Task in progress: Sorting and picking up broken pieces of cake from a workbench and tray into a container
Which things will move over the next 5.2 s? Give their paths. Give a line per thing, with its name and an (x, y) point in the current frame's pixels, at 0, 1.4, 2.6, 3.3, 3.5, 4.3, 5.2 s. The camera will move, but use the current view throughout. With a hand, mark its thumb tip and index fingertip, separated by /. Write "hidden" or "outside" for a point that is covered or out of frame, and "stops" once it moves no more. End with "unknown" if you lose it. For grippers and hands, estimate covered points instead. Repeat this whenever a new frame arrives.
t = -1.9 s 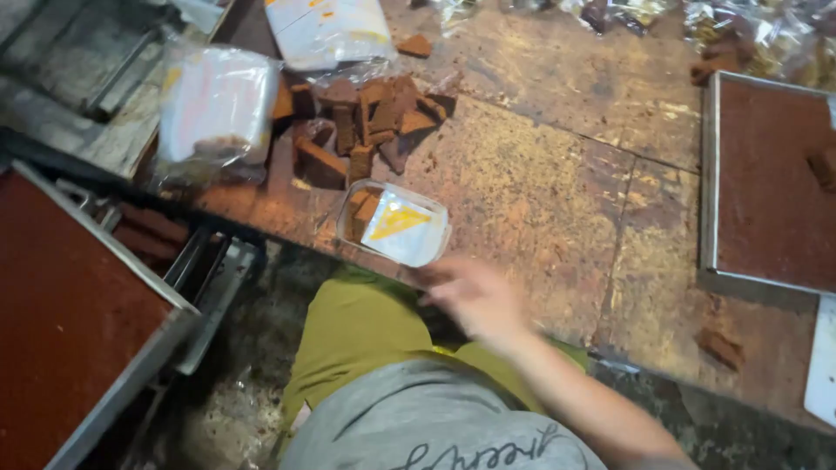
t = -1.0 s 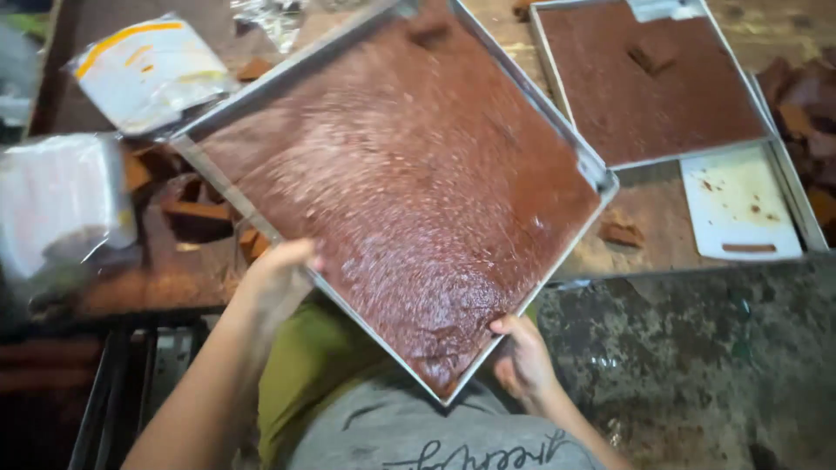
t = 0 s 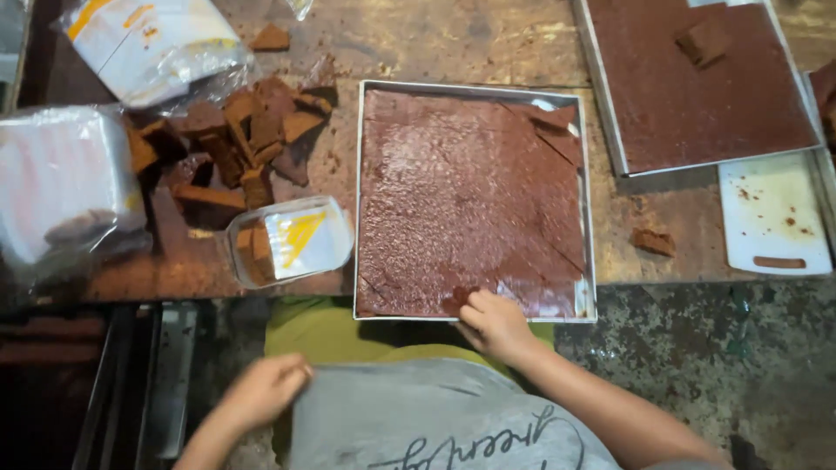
triangular chocolate cake slice: hidden (463, 284) (389, 239) hidden hidden hidden hidden
triangular chocolate cake slice: hidden hidden hidden (387, 263) (373, 242) hidden hidden
triangular chocolate cake slice: hidden hidden hidden hidden hidden (390, 253) (401, 90)
left hand: (311, 384)/(314, 393) (348, 255)/(349, 251) (404, 304)/(426, 267) (344, 272)/(353, 256) (362, 271)/(372, 227) (345, 269)/(348, 264) (357, 275)/(355, 257)
right hand: (454, 319)/(472, 320) (460, 260)/(460, 252) (416, 257)/(421, 221) (398, 280)/(395, 252) (403, 272)/(379, 245) (391, 266)/(394, 237) (417, 219)/(413, 180)

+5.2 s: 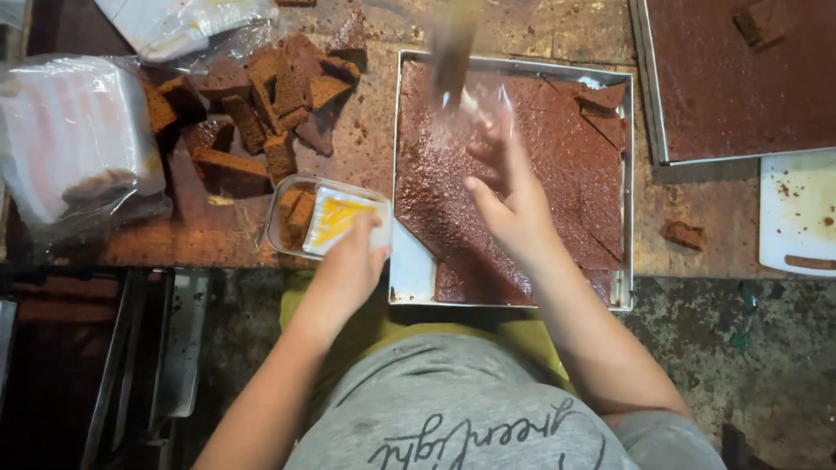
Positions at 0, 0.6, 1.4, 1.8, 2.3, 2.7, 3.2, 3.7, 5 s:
triangular chocolate cake slice: hidden hidden (406, 199) (413, 245) (416, 243) (406, 219) (401, 183) hidden hidden
triangular chocolate cake slice: hidden hidden hidden hidden hidden hidden hidden (409, 168) (383, 213)
clear plastic wrapper: hidden hidden hidden hidden (364, 221) (399, 200) (403, 188) hidden hidden
left hand: (385, 252)/(385, 232) (375, 249)/(388, 217) (382, 257)/(379, 253) (368, 245)/(383, 225) (374, 249)/(391, 217) (415, 261)/(444, 224) (415, 259)/(443, 238) (388, 253)/(382, 249) (419, 257)/(435, 235)
right hand: (458, 197)/(456, 155) (432, 225)/(417, 190) (414, 221)/(410, 175) (418, 242)/(411, 218) (416, 259)/(422, 221) (435, 229)/(443, 204) (426, 213)/(431, 193) (407, 195)/(412, 111) (425, 244)/(417, 227)

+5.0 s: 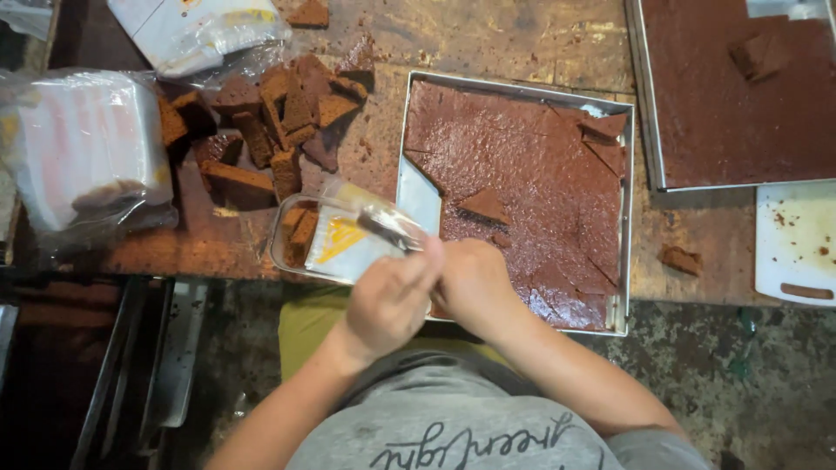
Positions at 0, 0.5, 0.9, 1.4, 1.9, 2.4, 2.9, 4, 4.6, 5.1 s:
triangular chocolate cake slice: (483, 206) (482, 197) (394, 228) (410, 194) hidden hidden hidden hidden hidden hidden
triangular chocolate cake slice: hidden hidden hidden hidden (420, 143) (401, 234) hidden hidden hidden hidden
triangular chocolate cake slice: hidden hidden hidden hidden hidden hidden hidden (518, 238) (456, 236) (458, 250)
clear plastic wrapper: hidden hidden hidden hidden hidden hidden hidden hidden (369, 232) (455, 248)
left hand: (419, 272)/(436, 251) (388, 261)/(383, 260) (381, 247)/(394, 208) (423, 271)/(448, 243) (384, 263)/(387, 259) (399, 244)/(415, 204) (387, 268)/(384, 264) (409, 268)/(434, 251) (384, 255)/(395, 233) (407, 263)/(429, 246)
right hand: (426, 259)/(418, 242) (476, 206)/(500, 184) (420, 253)/(399, 226) (432, 223)/(417, 163) (422, 166)/(436, 126) (419, 250)/(408, 239) (431, 152)/(433, 105) (498, 276)/(475, 277) (468, 249)/(460, 221) (457, 210)/(438, 196)

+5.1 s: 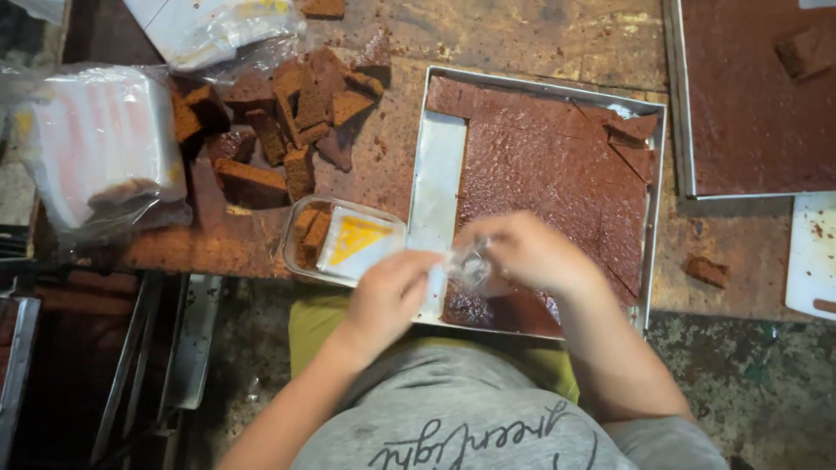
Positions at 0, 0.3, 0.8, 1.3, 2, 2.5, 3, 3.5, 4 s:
triangular chocolate cake slice: hidden (442, 102) (491, 140) (445, 224) hidden hidden hidden hidden hidden
triangular chocolate cake slice: hidden hidden (452, 89) (452, 89) (449, 111) (454, 209) hidden hidden hidden
left hand: (420, 278)/(443, 262) (397, 278)/(397, 271) (389, 254)/(391, 244) (431, 273)/(462, 250) (382, 243)/(384, 238) (428, 266)/(456, 242) (409, 261)/(406, 257) (432, 311)/(438, 304) (423, 277)/(452, 252)
right hand: (474, 227)/(455, 211) (448, 123)/(452, 89) (493, 155)/(490, 128) (462, 239)/(449, 222) (449, 126)/(454, 78) (451, 236)/(450, 212) (420, 270)/(432, 245) (495, 283)/(496, 256) (496, 229)/(524, 194)

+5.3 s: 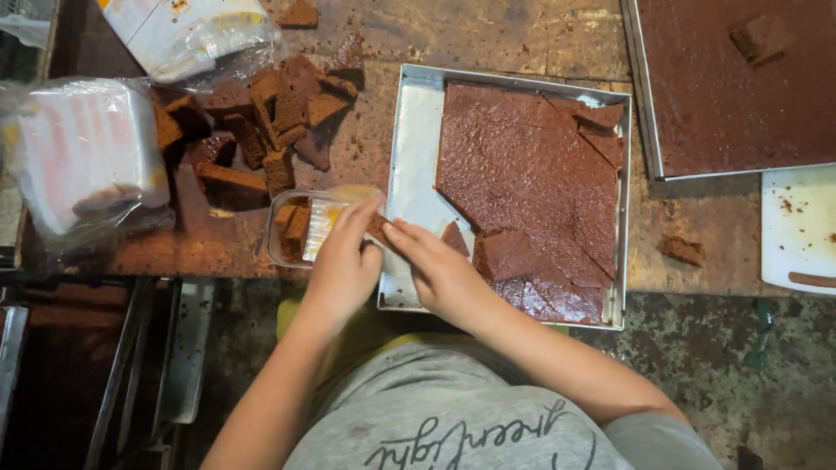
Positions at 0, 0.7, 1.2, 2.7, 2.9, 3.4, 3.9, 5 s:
square metal tray of chocolate cake: (508, 196) (508, 196) (508, 196) (508, 194) (494, 214) stops
triangular chocolate cake slice: (453, 239) (441, 261) (397, 220) hidden hidden hidden hidden hidden
triangular chocolate cake slice: hidden hidden hidden (509, 260) (503, 285) (467, 253) (397, 246) hidden
left hand: (374, 242)/(384, 208) (377, 249)/(374, 247) (397, 264)/(413, 219) (417, 317)/(395, 314) (411, 331)/(387, 341) (368, 252)/(364, 251) (374, 254)/(387, 206) (426, 305)/(440, 280)
right hand: (408, 259)/(384, 230) (453, 264)/(438, 249) (417, 261)/(407, 243) (529, 250)/(517, 204) (524, 306)/(503, 257) (472, 262)/(483, 229) (415, 273)/(385, 249) (429, 131)/(458, 108)

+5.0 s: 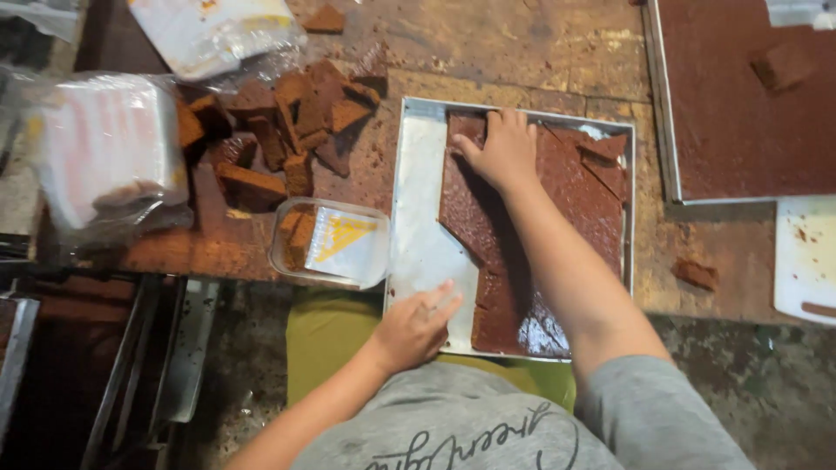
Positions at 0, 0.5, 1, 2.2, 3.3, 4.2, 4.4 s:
triangular chocolate cake slice: hidden (439, 250) (439, 250) (433, 245) (432, 229) hidden hidden
triangular chocolate cake slice: hidden hidden hidden (435, 192) (435, 192) (429, 196) (415, 230)
left hand: (445, 318)/(462, 293) (436, 316)/(450, 296) (391, 263)/(384, 265) (384, 267)/(395, 226) (385, 265)/(384, 262) (388, 270)/(381, 264) (373, 259)/(378, 253)
right hand: (455, 143)/(484, 121) (437, 186)/(439, 155) (527, 220)/(534, 208) (458, 280)/(462, 248) (443, 255)/(432, 228) (429, 194)/(442, 169) (414, 239)/(413, 230)

